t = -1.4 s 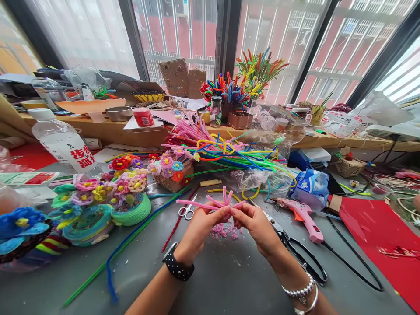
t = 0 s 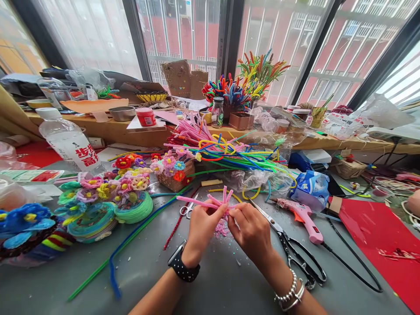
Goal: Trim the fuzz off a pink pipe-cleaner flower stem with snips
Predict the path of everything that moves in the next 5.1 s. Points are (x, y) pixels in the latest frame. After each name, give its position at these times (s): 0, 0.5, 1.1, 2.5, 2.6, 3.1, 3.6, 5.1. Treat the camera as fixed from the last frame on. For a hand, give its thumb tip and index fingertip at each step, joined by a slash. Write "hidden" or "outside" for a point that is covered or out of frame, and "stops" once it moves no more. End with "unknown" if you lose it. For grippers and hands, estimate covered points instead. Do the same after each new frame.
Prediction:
right hand: (232, 214)/(229, 218) (232, 212)/(232, 219) (235, 215)/(228, 214) (233, 206)/(231, 213) (234, 206)/(232, 214) (236, 213)/(230, 209) (234, 212)/(229, 214) (237, 202)/(235, 214)

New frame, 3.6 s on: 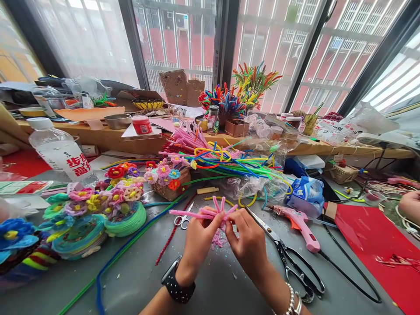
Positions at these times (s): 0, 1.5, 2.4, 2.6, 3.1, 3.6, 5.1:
left hand: (225, 214)/(223, 220) (225, 212)/(223, 219) (232, 227)/(229, 232) (232, 225)/(229, 231) (229, 228)/(229, 230) (231, 221)/(230, 231) (225, 213)/(223, 217)
right hand: (229, 222)/(225, 224) (232, 211)/(231, 223) (228, 219)/(230, 220) (230, 214)/(233, 219) (231, 216)/(233, 219) (233, 212)/(234, 215) (232, 221)/(225, 220)

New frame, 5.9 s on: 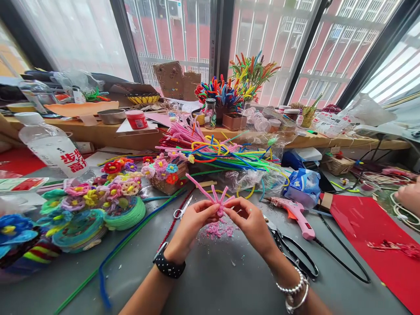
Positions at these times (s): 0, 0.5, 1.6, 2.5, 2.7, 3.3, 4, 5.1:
left hand: (222, 207)/(220, 209) (226, 209)/(223, 213) (225, 210)/(223, 212) (224, 209)/(225, 211) (221, 214)/(228, 213) (223, 207)/(221, 211) (225, 208)/(223, 211) (225, 207)/(221, 219)
right hand: (226, 210)/(223, 209) (227, 207)/(228, 215) (235, 212)/(228, 208) (230, 212)/(227, 212) (226, 209)/(226, 216) (235, 207)/(228, 207) (226, 207)/(226, 214) (229, 205)/(230, 216)

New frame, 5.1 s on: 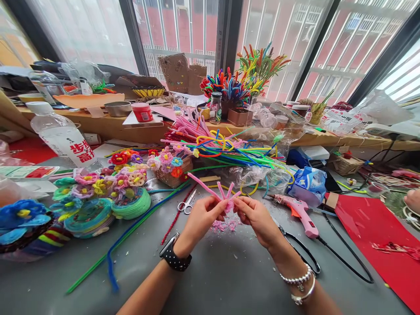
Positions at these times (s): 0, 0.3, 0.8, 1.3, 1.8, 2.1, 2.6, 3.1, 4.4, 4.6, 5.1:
pink pipe-cleaner flower: (226, 200) (227, 201) (228, 200) (229, 201) (229, 217) (230, 207) (228, 203) stops
left hand: (229, 201)/(225, 213) (230, 202)/(227, 211) (231, 201)/(229, 209) (235, 206)/(234, 212) (238, 229)/(237, 235) (233, 211)/(235, 219) (232, 205)/(233, 212) (227, 201)/(232, 202) (227, 201)/(231, 202) (227, 202)/(230, 203) (229, 204)/(228, 207)
right hand: (234, 200)/(234, 210) (236, 198)/(235, 209) (234, 200)/(234, 210) (235, 200)/(233, 206) (229, 213)/(235, 224) (234, 204)/(234, 206) (238, 200)/(238, 202) (236, 202)/(236, 198) (234, 201)/(232, 200) (232, 203)/(230, 205) (237, 205)/(229, 203)

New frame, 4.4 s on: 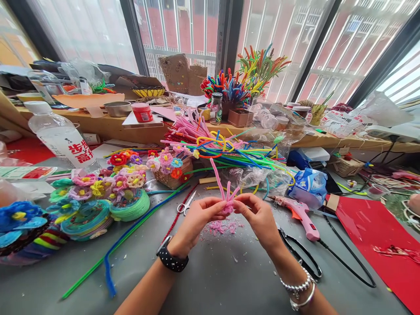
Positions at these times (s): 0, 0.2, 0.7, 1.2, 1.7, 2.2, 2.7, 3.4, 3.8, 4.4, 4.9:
right hand: (234, 204)/(232, 203) (232, 206)/(230, 208) (238, 208)/(229, 206) (234, 207)/(228, 206) (238, 207)/(230, 204) (239, 212)/(228, 207) (236, 209)/(229, 208) (235, 209)/(230, 208) (233, 206)/(231, 209) stops

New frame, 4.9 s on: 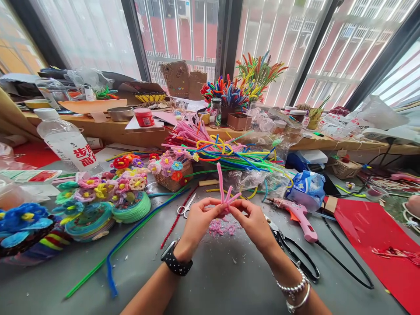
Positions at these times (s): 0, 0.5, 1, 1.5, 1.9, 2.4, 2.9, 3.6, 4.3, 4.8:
right hand: (229, 206)/(227, 209) (231, 206)/(231, 213) (233, 205)/(233, 215) (235, 212)/(229, 209) (233, 209)/(229, 210) (234, 212)/(227, 209) (231, 212)/(227, 210) (232, 208)/(232, 214) (229, 208)/(226, 210) (235, 201)/(236, 207)

